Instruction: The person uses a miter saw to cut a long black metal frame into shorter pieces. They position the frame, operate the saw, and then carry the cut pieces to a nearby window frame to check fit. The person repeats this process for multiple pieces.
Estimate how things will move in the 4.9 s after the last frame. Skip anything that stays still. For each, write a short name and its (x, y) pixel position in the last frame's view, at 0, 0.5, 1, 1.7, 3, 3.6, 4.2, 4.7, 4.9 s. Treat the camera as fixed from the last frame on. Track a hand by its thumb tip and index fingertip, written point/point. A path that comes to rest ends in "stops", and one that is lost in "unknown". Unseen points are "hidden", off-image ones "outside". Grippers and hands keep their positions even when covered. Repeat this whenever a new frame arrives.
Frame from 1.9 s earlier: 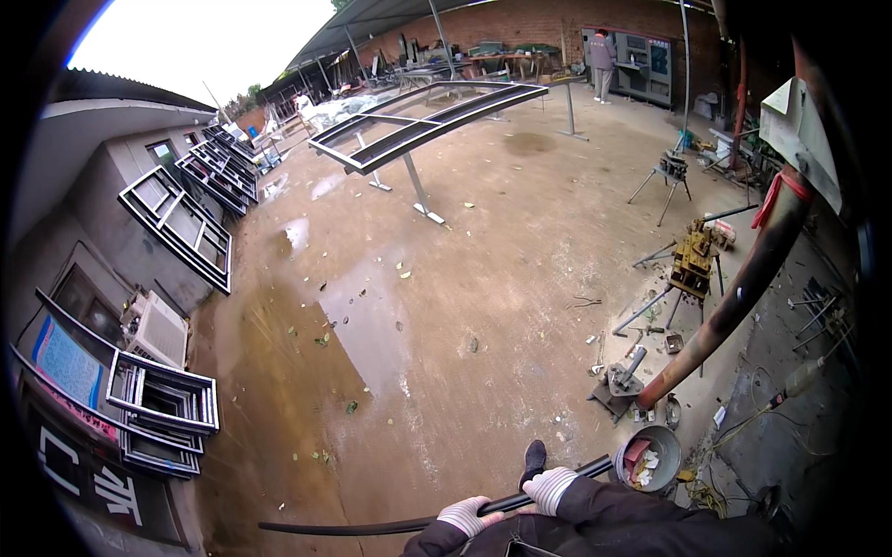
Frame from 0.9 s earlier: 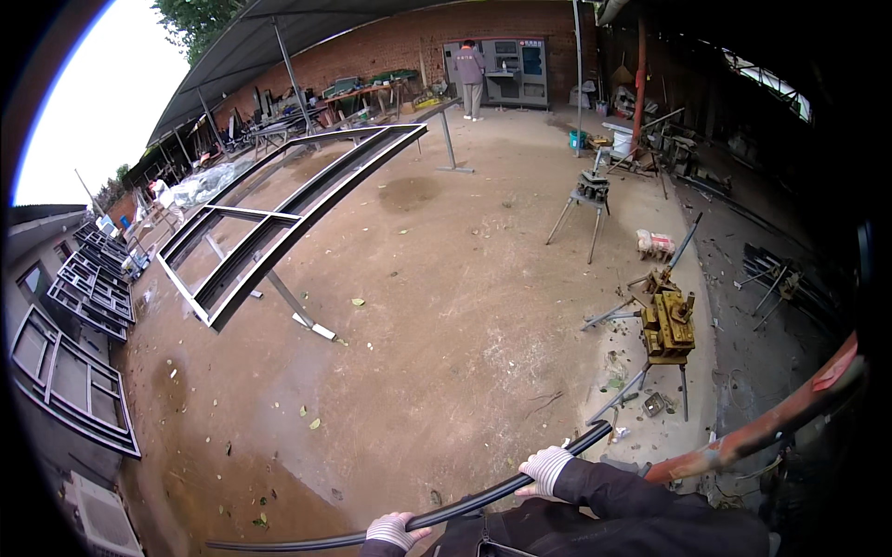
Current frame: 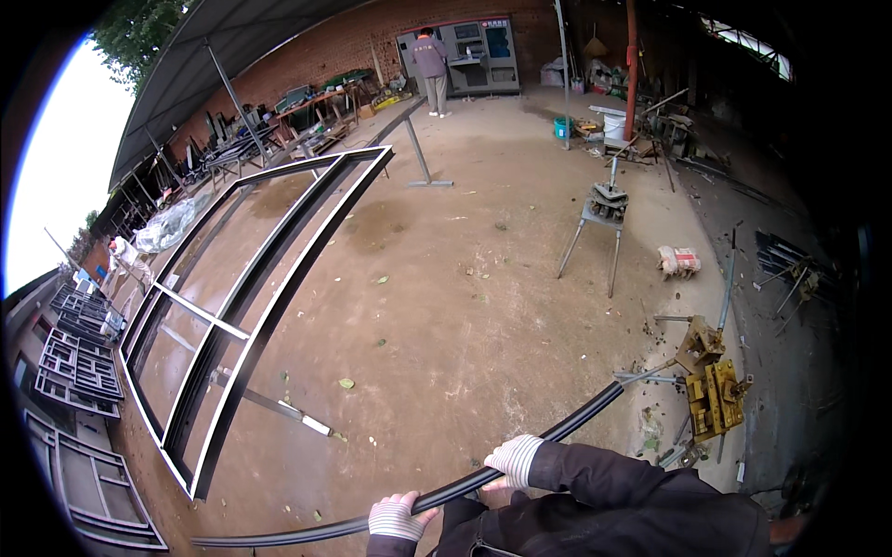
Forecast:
long black metal strip: (432, 500) (354, 376) (347, 312) (339, 253) (339, 222) (350, 211) stops
long black metal strip: (432, 496) (353, 372) (346, 309) (337, 252) (337, 223) (349, 211) stops
left hand: (440, 513)/(419, 498) (411, 380)/(398, 369) (389, 306)/(375, 307) (364, 229)/(355, 233) (339, 223)/(333, 234) (334, 235)/(329, 246) stops
right hand: (489, 489)/(500, 466) (459, 375)/(477, 368) (442, 284)/(456, 283) (420, 190)/(419, 183) (362, 186)/(365, 185) (355, 189)/(363, 189) stops

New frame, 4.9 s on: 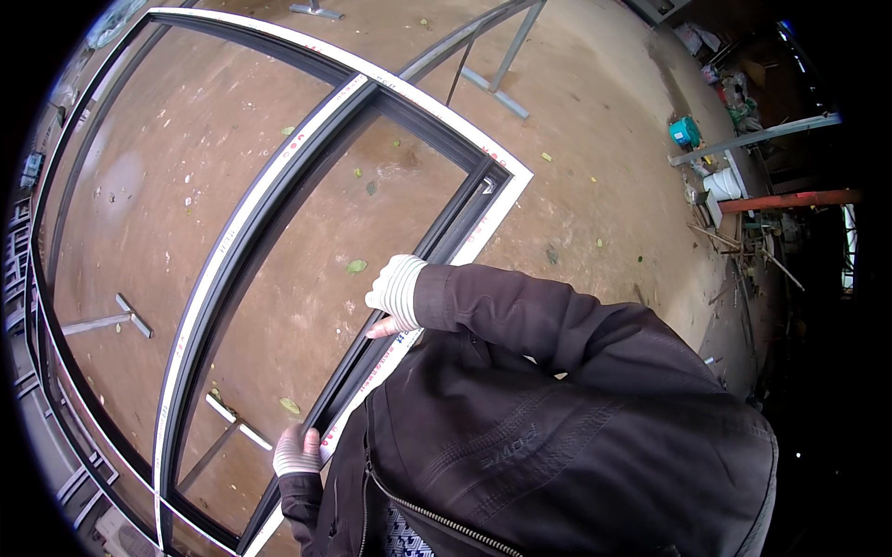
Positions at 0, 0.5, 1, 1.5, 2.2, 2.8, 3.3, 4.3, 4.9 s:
long black metal strip: (341, 376) (345, 383) (313, 434) (312, 436) (320, 406) (337, 375) (354, 363) (369, 360) (374, 340)
long black metal strip: (337, 372) (341, 378) (307, 433) (306, 436) (316, 402) (334, 370) (346, 365) (359, 369) (365, 345)
left hand: (313, 430)/(302, 428) (307, 431)/(307, 432) (316, 430)/(305, 434) (312, 424)/(307, 431) (310, 433)/(299, 439) (303, 437)/(302, 441) (325, 407)/(318, 406) (330, 428)/(310, 421) (341, 411)/(316, 405)
right hand: (373, 335)/(389, 302) (377, 326)/(397, 294) (395, 310)/(403, 282) (398, 296)/(405, 272) (373, 318)/(384, 280) (371, 328)/(390, 297) (363, 357)/(371, 332) (398, 311)/(401, 295) (410, 301)/(409, 277)

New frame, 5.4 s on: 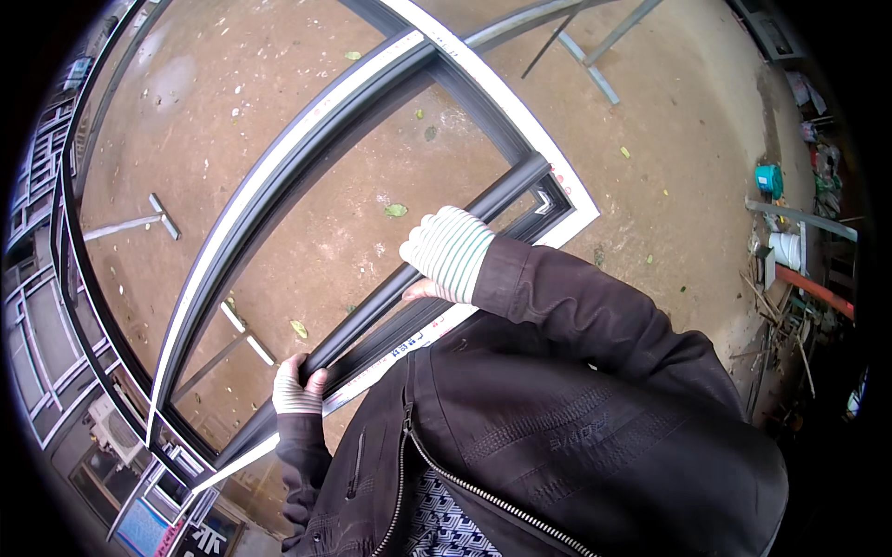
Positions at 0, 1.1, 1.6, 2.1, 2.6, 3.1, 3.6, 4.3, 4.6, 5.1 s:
long black metal strip: (348, 331) (271, 318) (307, 280) (320, 258) (315, 262) (319, 312) (359, 345) (323, 377) (319, 372) (315, 372)
long black metal strip: (344, 326) (323, 256) (348, 238) (336, 230) (322, 225) (305, 234) stops
left hand: (327, 370)/(306, 356) (325, 311)/(300, 295) (324, 287)/(300, 269) (312, 277)/(287, 255) (292, 271)/(267, 249) (282, 345)/(258, 325) (323, 374)/(314, 365) (348, 359)/(340, 362) (342, 356)/(335, 359) (339, 356)/(333, 358)
right hand: (414, 296)/(427, 258) (465, 240)/(460, 206) (456, 222)/(460, 184) (436, 208)/(447, 171) (423, 202)/(437, 161) (415, 277)/(442, 231) (414, 306)/(436, 277) (451, 273)/(462, 256) (448, 264)/(459, 247) (443, 263)/(456, 246)

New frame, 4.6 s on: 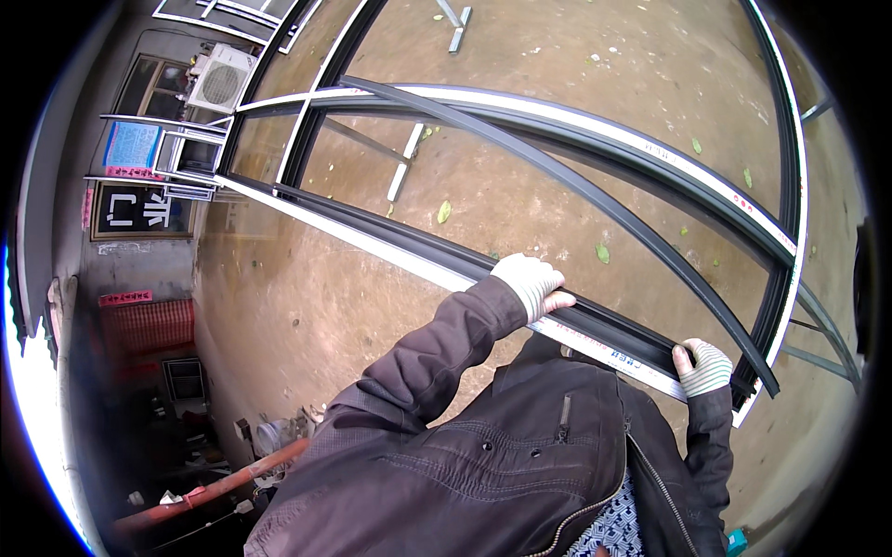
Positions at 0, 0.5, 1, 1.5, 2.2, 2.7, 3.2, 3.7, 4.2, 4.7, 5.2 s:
long black metal strip: (519, 280) (518, 275) (521, 276) (526, 288) (585, 320) (590, 320) (582, 322) (582, 317) (588, 322) (602, 330) (609, 335)
left hand: (570, 302)/(548, 292) (571, 300)/(549, 290) (574, 297)/(552, 291) (566, 302)/(550, 293) (530, 290)/(523, 284) (531, 300)/(527, 282) (507, 312)/(527, 280) (505, 305)/(522, 278) (498, 304)/(520, 275) (544, 329)/(564, 297) (568, 343)/(592, 308)
right hand: (677, 350)/(684, 349) (679, 347)/(687, 348) (680, 344)/(688, 348) (671, 349)/(679, 352) (651, 345)/(659, 349) (651, 347)/(659, 353) (649, 356)/(658, 359) (647, 351)/(658, 352) (687, 359)/(688, 367) stops

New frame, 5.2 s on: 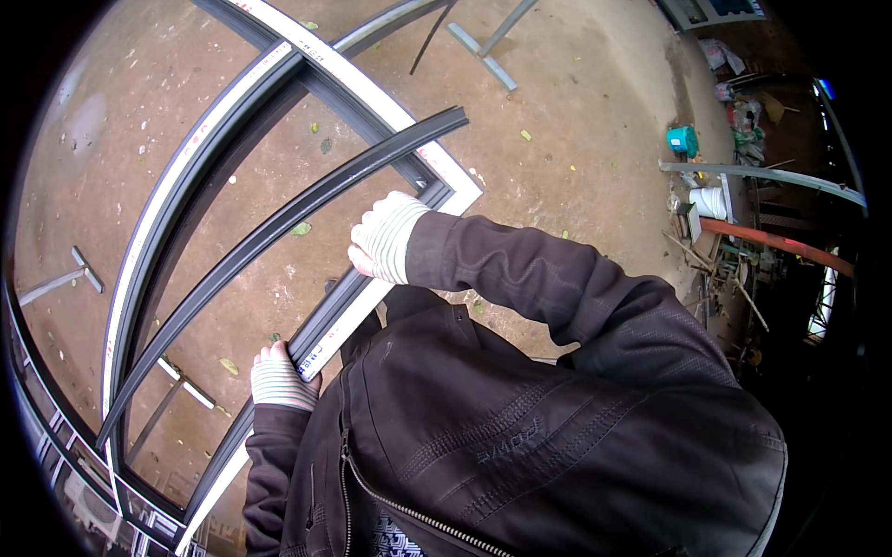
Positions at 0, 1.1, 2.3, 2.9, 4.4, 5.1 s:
long black metal strip: (300, 348) (287, 367) (243, 415) (229, 437) (199, 496) (201, 494)
left hand: (311, 375)/(281, 343) (323, 364)/(296, 344) (253, 442)/(233, 434) (234, 481)/(214, 467) (230, 499)/(220, 483) (232, 492)/(217, 473)
right hand: (359, 256)/(378, 244) (329, 299)/(345, 281) (327, 270)/(350, 258) (269, 349)/(295, 335) (187, 510)/(193, 495) (189, 511)/(193, 496)

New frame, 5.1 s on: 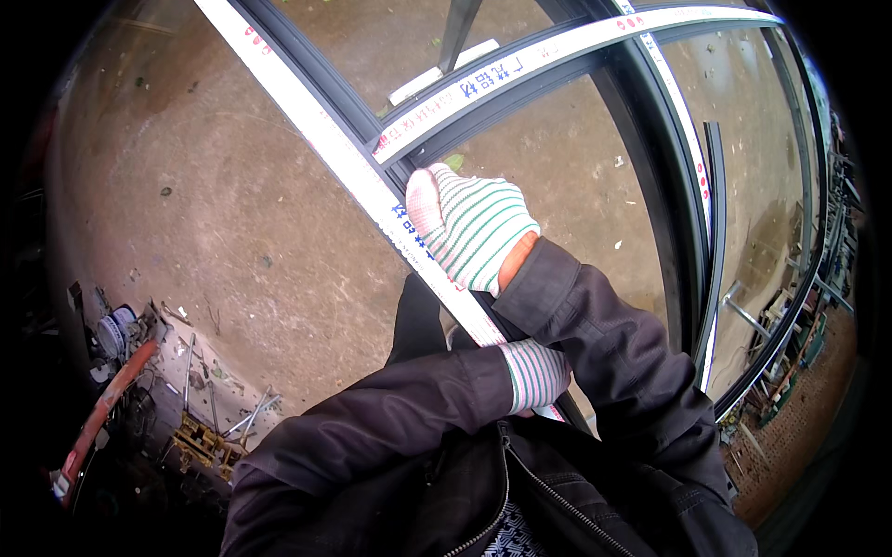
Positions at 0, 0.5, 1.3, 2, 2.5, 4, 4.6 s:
long black metal strip: (510, 323) (510, 322) (512, 321) (502, 316) (539, 365) (588, 425) (589, 423)
left hand: (524, 414)/(544, 383) (516, 415)/(534, 381) (522, 414)/(546, 372) (513, 418)/(524, 374) (509, 394)/(520, 337) (529, 374)/(562, 364) (521, 364)/(565, 352)
right hand: (413, 179)/(434, 195) (415, 174)/(422, 190) (423, 159)/(433, 198) (428, 161)/(434, 191) (587, 390)/(589, 381) (586, 462)/(603, 456) (588, 469)/(602, 463)

